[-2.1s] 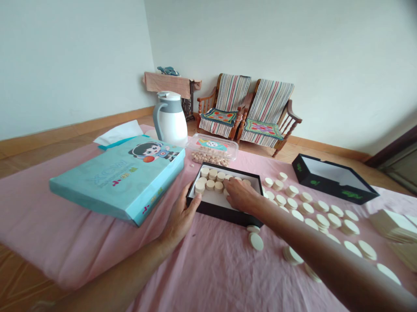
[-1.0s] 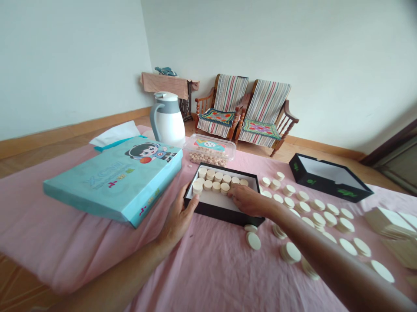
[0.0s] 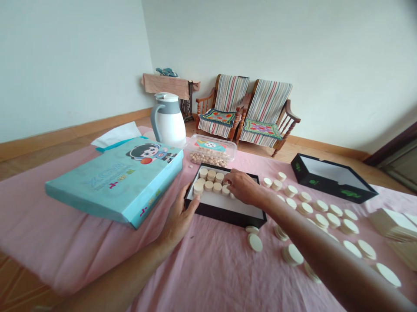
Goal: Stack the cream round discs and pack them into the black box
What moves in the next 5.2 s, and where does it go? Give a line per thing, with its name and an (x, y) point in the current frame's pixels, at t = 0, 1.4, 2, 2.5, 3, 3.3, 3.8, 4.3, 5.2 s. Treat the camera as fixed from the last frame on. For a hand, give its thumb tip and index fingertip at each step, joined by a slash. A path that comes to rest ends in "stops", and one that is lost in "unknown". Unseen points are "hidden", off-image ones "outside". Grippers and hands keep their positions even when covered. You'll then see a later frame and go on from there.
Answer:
left hand: (199, 195)/(195, 182) (199, 195)/(196, 181) (199, 194)/(196, 182) (199, 194)/(195, 181) (189, 189)/(194, 181) (191, 191)/(195, 181) stops
right hand: (231, 186)/(227, 185) (240, 205)/(235, 199) (240, 201)/(234, 194) (226, 189)/(230, 188) (207, 191)/(205, 185) (201, 194)/(199, 185) (201, 194)/(201, 186) (205, 182)/(206, 176) (209, 185)/(205, 179)

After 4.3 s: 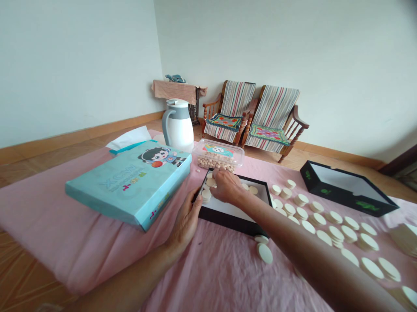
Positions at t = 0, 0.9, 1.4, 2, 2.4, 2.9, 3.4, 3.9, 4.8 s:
left hand: (201, 195)/(204, 185) (202, 196)/(204, 186) (203, 196)/(204, 186) (203, 196)/(204, 186) (203, 196)/(203, 187) (219, 226)/(224, 209) (288, 268)/(294, 262) (320, 276)/(322, 271) (311, 279)/(314, 275)
right hand: (213, 187)/(214, 180) (217, 189)/(213, 184) (216, 192)/(214, 186) (213, 188)/(211, 184) (247, 186)/(241, 184) (317, 251)/(307, 246) (349, 255)/(334, 246) (356, 251)/(340, 246) (351, 251)/(337, 247)

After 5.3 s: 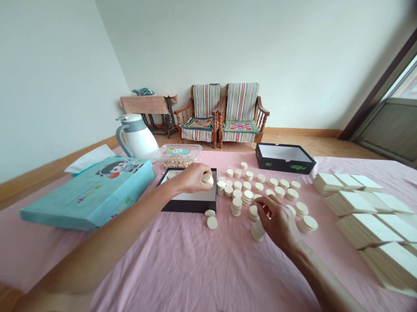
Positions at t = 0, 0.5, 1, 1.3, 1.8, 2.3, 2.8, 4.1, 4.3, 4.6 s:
stack of cream discs: (207, 179) (207, 190) (205, 185) (208, 183) (208, 180) stops
left hand: (208, 185)/(209, 183) (205, 196)/(206, 192) (206, 194)/(209, 189) (206, 197)/(209, 195) (204, 190)/(203, 192) (202, 191)/(204, 193) (197, 190)/(205, 192) (200, 187)/(201, 186) (198, 186)/(203, 184) (217, 186)/(219, 185)

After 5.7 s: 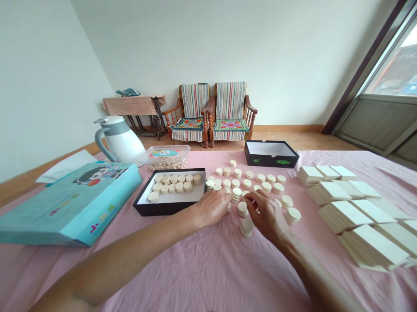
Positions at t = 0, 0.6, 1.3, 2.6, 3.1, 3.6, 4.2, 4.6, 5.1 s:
stack of cream discs: (227, 205) (215, 181) (198, 188) stops
cream round disc: (199, 214) (199, 214) (199, 214) (199, 214) (199, 214) hidden hidden hidden (177, 222)
left hand: (229, 207)/(228, 205) (217, 187)/(219, 184) (198, 193)/(197, 191) (199, 191)/(196, 192) (200, 189)/(202, 190) (197, 216)/(197, 220) (182, 219)/(187, 219) (162, 221)/(171, 218) (176, 222)/(179, 220)
right hand: (248, 200)/(244, 203) (247, 202)/(244, 207) (246, 203)/(242, 206) (245, 205)/(242, 211) (245, 205)/(242, 209) (245, 204)/(241, 209) (245, 203)/(241, 206) (222, 222)/(215, 223) (203, 230)/(192, 224)

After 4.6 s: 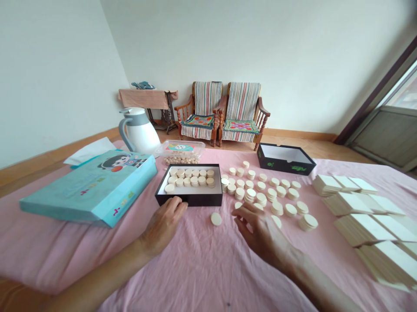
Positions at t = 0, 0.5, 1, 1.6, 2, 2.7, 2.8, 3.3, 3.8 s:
cream round disc: hidden (193, 215) (202, 220) (205, 225) (204, 227) hidden hidden hidden hidden
short stack of cream discs: (216, 219) (215, 220) (221, 216) (206, 223) (206, 226) (209, 179) (209, 178) (210, 179) (210, 181)
left hand: (179, 211)/(187, 210) (193, 214)/(195, 212) (200, 225)/(205, 208) (190, 205)/(193, 202) (185, 203)/(189, 196) (185, 206)/(191, 195) stops
right hand: (241, 219)/(233, 220) (219, 225)/(209, 218) (220, 220)/(216, 212) (205, 227)/(203, 224) (205, 230)/(201, 226) (207, 181)/(205, 172) (207, 181)/(205, 172) (209, 181)/(205, 173) (210, 185)/(207, 179)

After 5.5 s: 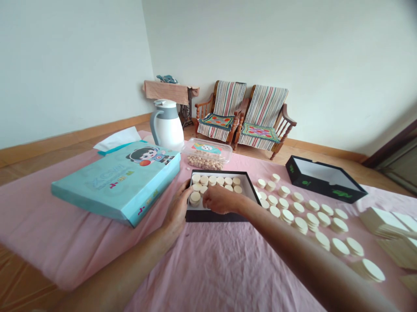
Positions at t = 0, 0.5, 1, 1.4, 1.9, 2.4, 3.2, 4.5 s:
short stack of cream discs: (274, 230) (274, 230) (274, 230) (274, 230) (274, 230) (275, 231) (219, 191) (195, 196)
right hand: (211, 203)/(205, 210) (210, 191)/(206, 192) (208, 191)/(201, 186) (233, 180)/(224, 176) (285, 232)/(275, 227) (278, 236)/(270, 228) (220, 196)/(217, 189) (264, 188)/(262, 187)

